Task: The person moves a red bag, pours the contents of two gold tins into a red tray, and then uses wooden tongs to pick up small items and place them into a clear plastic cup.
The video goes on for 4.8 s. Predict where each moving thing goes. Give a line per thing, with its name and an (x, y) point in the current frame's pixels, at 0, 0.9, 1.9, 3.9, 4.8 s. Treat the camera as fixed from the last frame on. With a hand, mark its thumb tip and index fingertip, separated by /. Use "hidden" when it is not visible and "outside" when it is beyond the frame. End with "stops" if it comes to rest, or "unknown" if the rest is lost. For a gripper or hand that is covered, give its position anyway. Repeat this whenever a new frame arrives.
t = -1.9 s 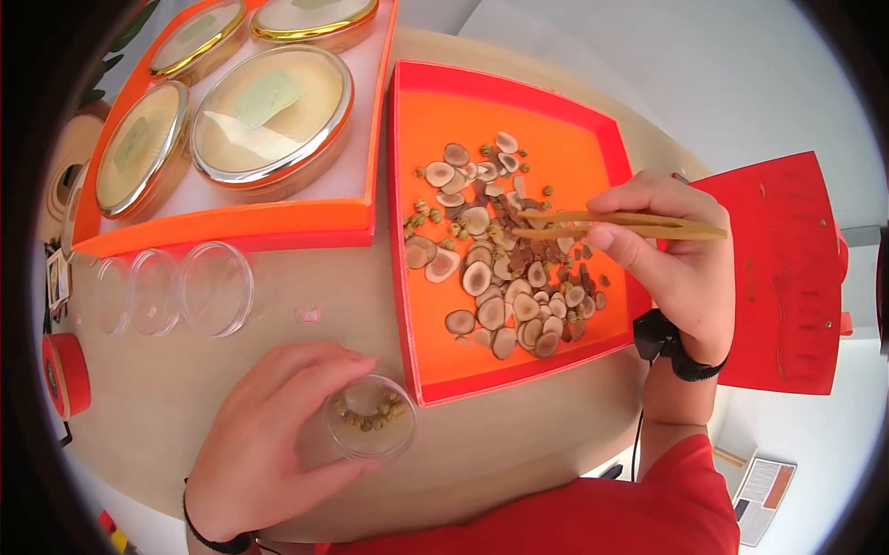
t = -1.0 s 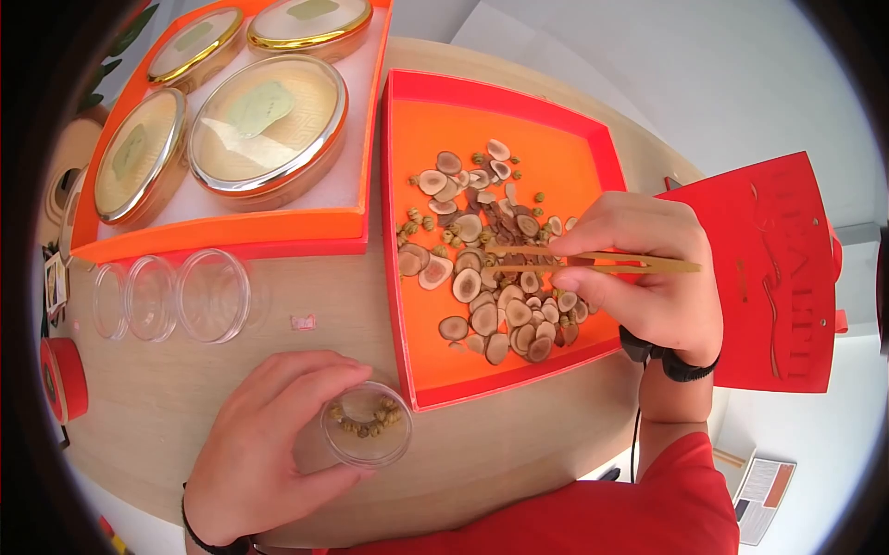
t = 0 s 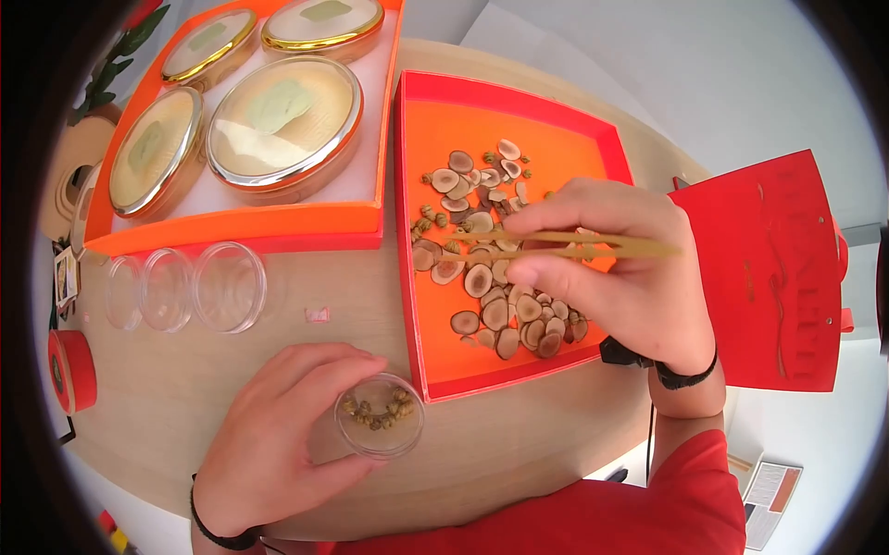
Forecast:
wooden tongs: (567, 246) (574, 264) (542, 408) (594, 235) (585, 238)
small green dried bud: hidden (439, 325) (402, 396) hidden hidden
right hand: (517, 276)/(519, 228) (538, 291)/(537, 260) (534, 473)/(530, 416) (576, 254)/(573, 221) (572, 254)/(566, 225)

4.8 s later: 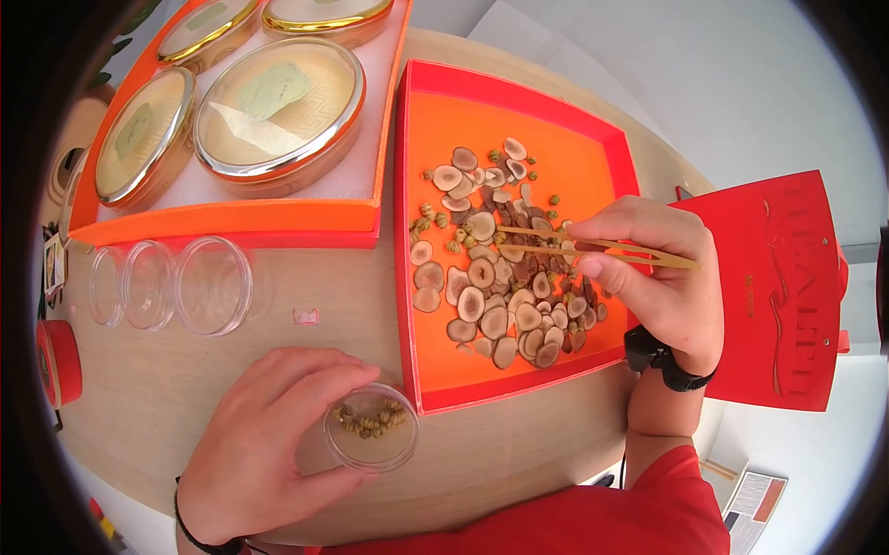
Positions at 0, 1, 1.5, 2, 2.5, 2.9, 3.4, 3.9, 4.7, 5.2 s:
wooden tongs: (597, 247) (507, 445) (620, 272) (585, 226) (558, 222) (561, 214) (530, 462) (587, 240) (596, 310) (562, 372)
clear plastic cup: (371, 427) (371, 428) (372, 426) (372, 427) (372, 427) (372, 427) (359, 408) stops
small green dried bud: hidden hidden hidden hidden hidden (456, 225) (363, 414) hidden hidden hidden
right hand: (582, 263)/(578, 232) (523, 531)/(512, 448) (617, 290)/(616, 248) (562, 235)/(559, 208) (517, 247)/(514, 209) (512, 235)/(510, 209) (471, 490)/(452, 435) (527, 262)/(531, 225) (538, 350)/(537, 292) (485, 400)/(492, 325)

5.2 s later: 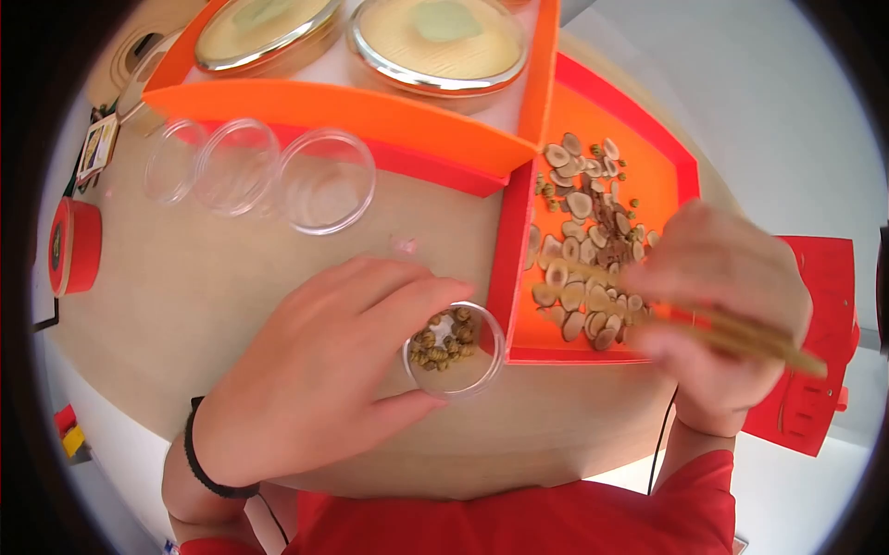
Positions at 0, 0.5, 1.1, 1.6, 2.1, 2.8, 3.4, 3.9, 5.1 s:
wooden tongs: (688, 321) (669, 216) (689, 332) (558, 404) (558, 411) (573, 433) (563, 433) (569, 433) (650, 200)
right hand: (620, 338)/(637, 277) (620, 218)/(628, 197) (643, 376)/(661, 309) (503, 411)/(506, 357) (498, 416)/(501, 372) (508, 433)/(516, 389) (497, 434)/(507, 388) (504, 440)/(516, 392) (606, 196)/(608, 184)

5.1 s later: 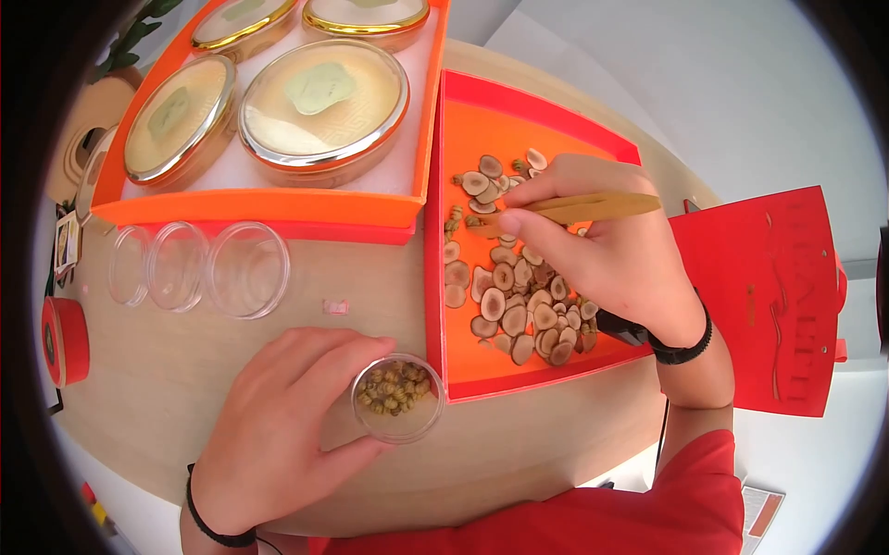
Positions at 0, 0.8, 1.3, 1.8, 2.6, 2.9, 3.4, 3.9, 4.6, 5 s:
wooden tongs: (567, 211) (582, 271) (575, 208) (547, 140) (560, 328) (578, 198) (593, 205) (564, 397) (548, 188) (597, 366)
small green dried bud: hidden hidden hidden hidden hidden hidden hidden hidden (462, 224) (432, 369)
right hand: (518, 219)/(519, 206) (539, 305)/(540, 256) (528, 225)/(520, 201) (502, 162)/(503, 149) (516, 379)/(510, 306) (538, 220)/(520, 190) (549, 229)/(540, 206) (515, 437)/(509, 368) (503, 223)/(500, 200) (540, 416)/(533, 347)

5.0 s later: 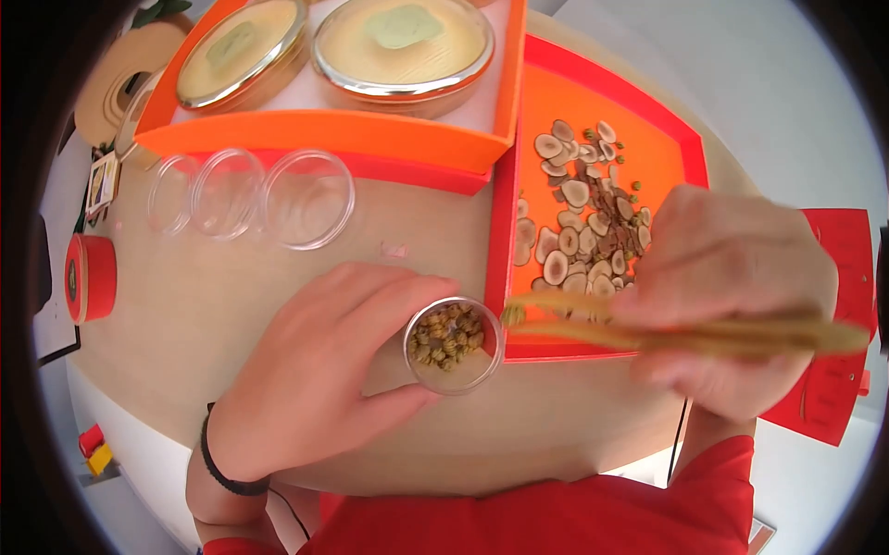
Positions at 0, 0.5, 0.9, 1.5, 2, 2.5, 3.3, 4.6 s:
wooden tongs: (681, 330) (672, 207) (645, 183) (688, 305) (677, 250) (611, 141) (698, 304) (682, 114)
small green dried bud: hidden hidden (545, 191) (526, 286) hidden hidden hidden hidden
right hand: (617, 378)/(621, 303) (609, 234)/(605, 186) (588, 216)/(591, 179) (645, 348)/(651, 276) (616, 275)/(624, 218) (577, 160)/(582, 154) (627, 380)/(647, 260) (647, 121)/(646, 119)

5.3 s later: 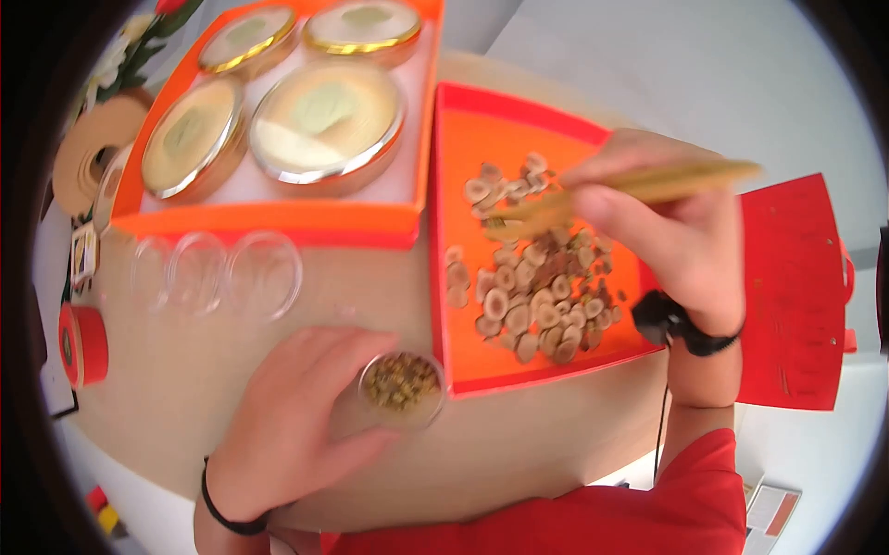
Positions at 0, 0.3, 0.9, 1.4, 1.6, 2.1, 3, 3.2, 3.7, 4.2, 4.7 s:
wooden tongs: (622, 190) (564, 376) (588, 358) (652, 153) (639, 147) (626, 148) (653, 263) (656, 190) (621, 174) (640, 186) (547, 419)
small green dried bud: (496, 225) (418, 379) hidden hidden hidden hidden hidden hidden hidden hidden hidden
small green dried bud: hidden hidden hidden hidden hidden hidden (549, 186) (549, 186) (549, 186) (553, 194) (416, 382)
left hand: (378, 435)/(387, 343) (382, 432)/(389, 343) (383, 431)/(392, 342) (389, 434)/(394, 347) (388, 436)/(395, 347) (387, 437)/(391, 348) (378, 432)/(372, 336) (380, 480)/(370, 393) outside outside outside
right hand: (574, 200)/(571, 185) (497, 431)/(502, 354) (540, 441)/(545, 337) (621, 148)/(619, 150) (609, 146)/(610, 148) (599, 149)/(601, 153) (605, 278)/(608, 232) (620, 191)/(623, 175) (593, 174)/(594, 167) (610, 183)/(612, 173) (489, 454)/(489, 393)

